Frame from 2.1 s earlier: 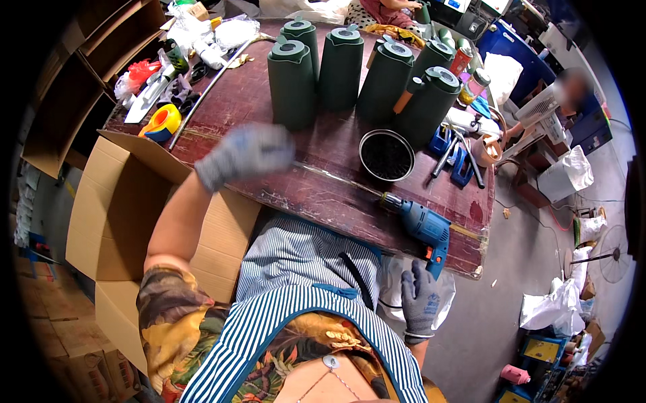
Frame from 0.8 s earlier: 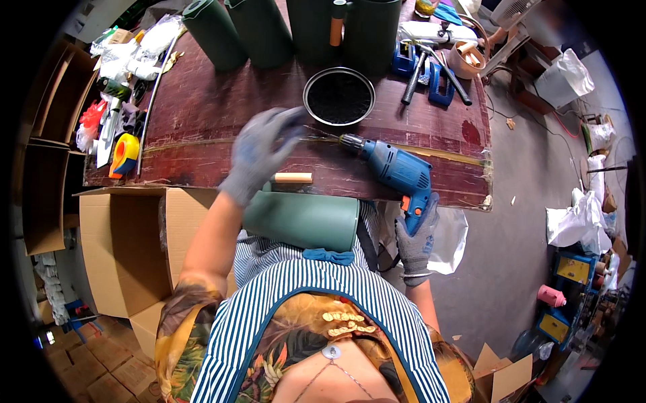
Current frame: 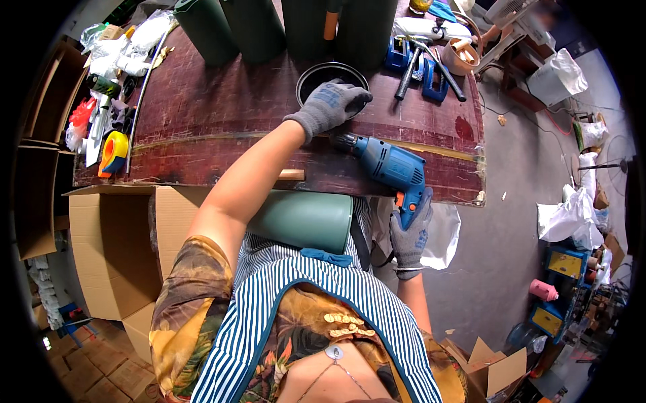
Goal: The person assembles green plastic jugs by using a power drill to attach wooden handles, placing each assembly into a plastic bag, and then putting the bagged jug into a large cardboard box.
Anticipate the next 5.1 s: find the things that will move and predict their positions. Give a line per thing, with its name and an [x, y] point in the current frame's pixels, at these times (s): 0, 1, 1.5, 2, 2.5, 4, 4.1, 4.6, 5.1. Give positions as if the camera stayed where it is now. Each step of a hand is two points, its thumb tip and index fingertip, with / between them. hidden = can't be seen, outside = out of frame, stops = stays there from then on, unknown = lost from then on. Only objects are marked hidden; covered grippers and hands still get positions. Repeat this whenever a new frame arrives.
green plastic jug: [301, 221] [301, 221] [301, 221] [295, 224] [292, 226] [289, 231] [288, 229] [288, 228] [283, 217]
blue power drill: [392, 166] [379, 180] [378, 180] [405, 190] [407, 190] [393, 180] stops
wooden handle: [291, 175] [291, 175] [291, 175] [284, 184] [280, 186] [276, 191] [276, 190] [277, 194] [276, 181]
left hand: [356, 105]/[367, 94] [276, 144]/[282, 137] [277, 148]/[287, 136] [277, 190]/[281, 164] [274, 192]/[277, 170] [268, 190]/[275, 169] [267, 190]/[275, 170] [271, 200]/[273, 175] [266, 191]/[273, 169]
right hand: [396, 214]/[430, 190] [388, 234]/[416, 202] [402, 223]/[412, 200] [442, 206]/[416, 214] [446, 192]/[424, 210] [429, 179]/[410, 195] [428, 177]/[409, 193] [424, 193]/[405, 191] [425, 194]/[403, 198]

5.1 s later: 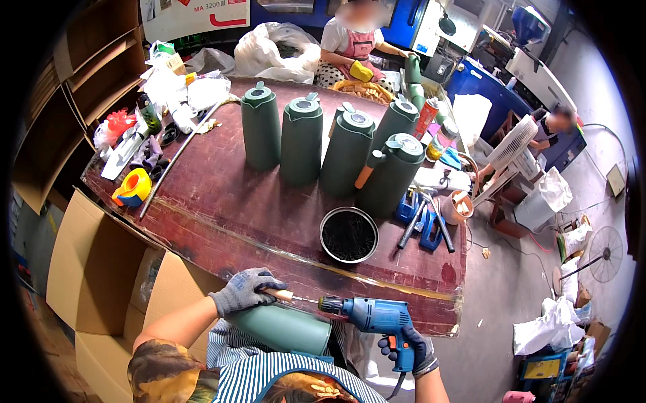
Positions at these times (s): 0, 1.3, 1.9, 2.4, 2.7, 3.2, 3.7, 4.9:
green plastic jug: [279, 326] [280, 329] [279, 327] [277, 331] [259, 328] [261, 322] [253, 328] [270, 328]
blue power drill: [378, 315] [374, 312] [381, 321] [391, 296] [388, 289] [392, 296] stops
wooden handle: [279, 294] [280, 294] [279, 294] [272, 297] [259, 288] [268, 287] [251, 292] [305, 217]
left hand: [271, 302]/[282, 286] [277, 302]/[283, 286] [276, 302]/[283, 285] [269, 308]/[272, 290] [262, 296]/[250, 283] [269, 290]/[253, 278] [243, 298]/[245, 286] [248, 296]/[255, 279]
right hand: [407, 328]/[386, 329] [404, 320]/[382, 325] [408, 333]/[386, 336] [412, 313]/[408, 312] [414, 306]/[425, 296] [408, 327]/[427, 312] [314, 332]/[317, 313] [294, 226]/[298, 208]

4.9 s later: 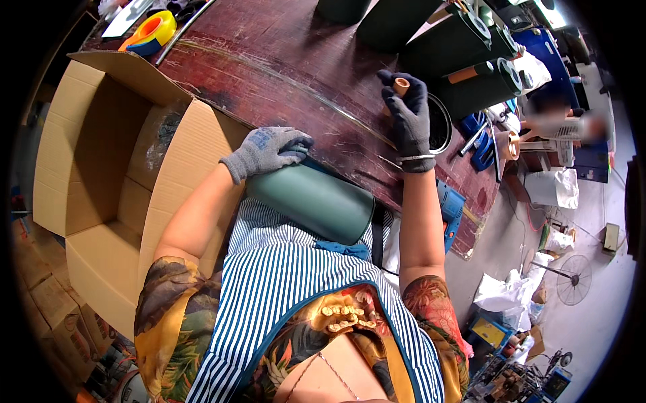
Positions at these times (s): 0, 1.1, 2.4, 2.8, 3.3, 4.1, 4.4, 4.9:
green plastic jug: [311, 200] [309, 201] [328, 202] [328, 202] [328, 202] [328, 202] [328, 202] [327, 208]
blue power drill: [449, 205] [449, 205] [449, 205] [439, 200] [417, 203] [419, 203] [418, 202] [428, 224]
wooden handle: [401, 87] [332, 157] [343, 164] [343, 164] [343, 164] [343, 164] [343, 164] [349, 164]
small black screw: hidden hidden [375, 86] [367, 106] [355, 133] [358, 132] [363, 125] [349, 170]
left hand: [298, 159]/[310, 140] [286, 163]/[303, 133] [335, 138]/[334, 112] [368, 83]/[364, 69] [352, 127]/[351, 129] [353, 128]/[355, 123] [357, 125]/[363, 110] [337, 165]/[343, 150]
right hand: [386, 91]/[396, 75] [332, 162]/[335, 143] [393, 193]/[413, 169] [430, 235]/[458, 228] [406, 250]/[432, 236] [427, 244]/[426, 232] [438, 229]/[412, 224] [452, 243]/[428, 246]

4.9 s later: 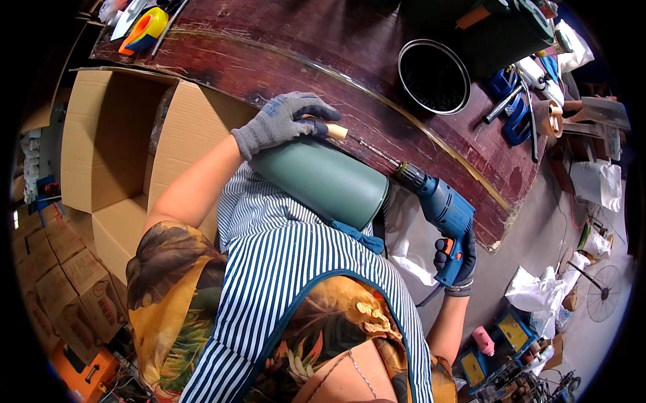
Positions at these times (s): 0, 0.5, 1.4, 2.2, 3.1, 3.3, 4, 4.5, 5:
green plastic jug: [318, 180] [319, 180] [316, 176] [316, 177] [293, 103] [287, 78] [286, 59] stops
blue power drill: [445, 207] [440, 199] [435, 190] [434, 180] [471, 165] stops
wooden handle: [331, 130] [333, 131] [331, 127] [331, 128] [315, 97] [341, 91] [355, 84] stops
clear plastic bag: hidden hidden hidden hidden hidden hidden hidden [469, 270] [399, 256]
left hand: [322, 132]/[332, 114] [320, 135]/[333, 121] [319, 131]/[330, 120] [314, 130]/[327, 118] [271, 92]/[306, 70] [314, 71]/[346, 58] [361, 220]/[387, 215] [405, 251]/[425, 243] [446, 232]/[442, 214]
right hand: [474, 233]/[445, 233] [472, 224]/[443, 226] [463, 218]/[433, 217] [459, 214]/[434, 207] [472, 224]/[477, 222] [428, 239]/[430, 237] [419, 230]/[430, 226] [469, 309]/[470, 303] [442, 322]/[494, 293]

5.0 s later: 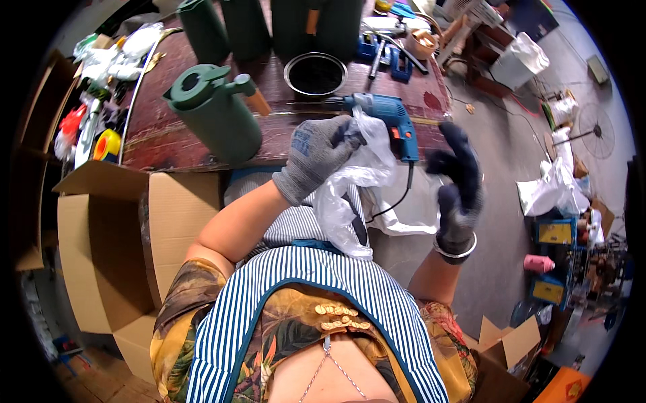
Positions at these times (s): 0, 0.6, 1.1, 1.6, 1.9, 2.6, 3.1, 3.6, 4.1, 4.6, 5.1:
green plastic jug: [215, 115] [215, 115] [215, 115] [215, 115] [215, 115] [215, 115] [215, 115] [235, 123] [225, 132] [78, 278] [147, 212]
wooden handle: [258, 102] [258, 102] [258, 102] [258, 102] [258, 102] [258, 102] [261, 102] [263, 103] [265, 103] [53, 287] hidden
clear plastic bag: [355, 181] [348, 103] [323, 150] [321, 93] [292, 121] [188, 88] [248, 101] [230, 118] [215, 124] [68, 277] [149, 214]
left hand: [366, 135]/[359, 132] [244, 86]/[220, 34] [192, 120]/[199, 100] [266, 122]/[265, 88] [241, 187]/[247, 112] [119, 124]/[138, 97] [210, 141]/[205, 128] [196, 144]/[205, 134] [242, 104]/[255, 79] [69, 312]/[55, 300] [143, 203]/[143, 197]
right hand: [420, 187]/[439, 140] [423, 120]/[417, 91] [363, 106]/[390, 97] [368, 102]/[378, 49] [347, 78]/[350, 68] [284, 51]/[274, 26] [283, 125]/[282, 115] [259, 138]/[285, 100] [252, 160]/[274, 120] [224, 158]/[211, 142] [243, 148]/[235, 133]

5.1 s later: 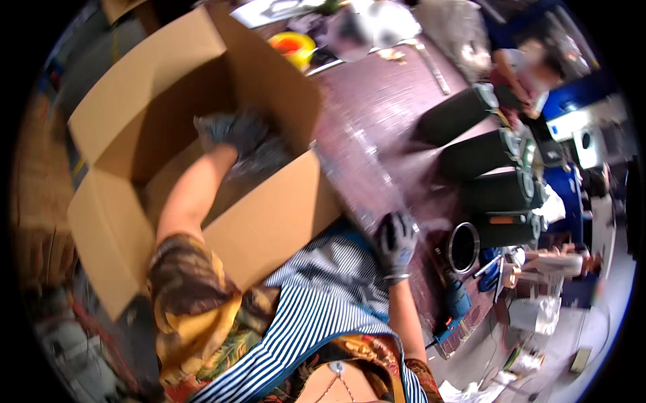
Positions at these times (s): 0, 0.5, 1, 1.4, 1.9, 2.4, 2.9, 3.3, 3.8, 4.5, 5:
green plastic jug: [479, 154] [479, 154] [479, 154] [479, 154] [482, 147] [404, 198] [364, 275] [354, 271] [354, 280] [359, 285] [359, 285]
blue power drill: [455, 299] [455, 299] [455, 299] [455, 299] [455, 299] [455, 299] [454, 295] [455, 295] [439, 301] stops
clear plastic bag: [247, 149] [243, 140] [237, 138] stops
left hand: [254, 134]/[257, 128] [256, 138]/[262, 125] [236, 121]/[233, 111] [185, 96]/[168, 89] [512, 146]/[512, 111] [396, 210]/[394, 145] [351, 258]/[364, 216] [351, 247]/[351, 215] [371, 240]/[359, 217] [459, 238]/[462, 229] [457, 252]/[463, 244]
right hand: [383, 229]/[392, 213] [376, 233]/[389, 217] [372, 225]/[384, 210] [378, 225]/[394, 208] [387, 267]/[398, 250] [434, 322]/[458, 325] [427, 329]/[451, 328] [438, 325]/[458, 325] [416, 334]/[431, 331] [415, 333]/[426, 328] [415, 332]/[427, 327]

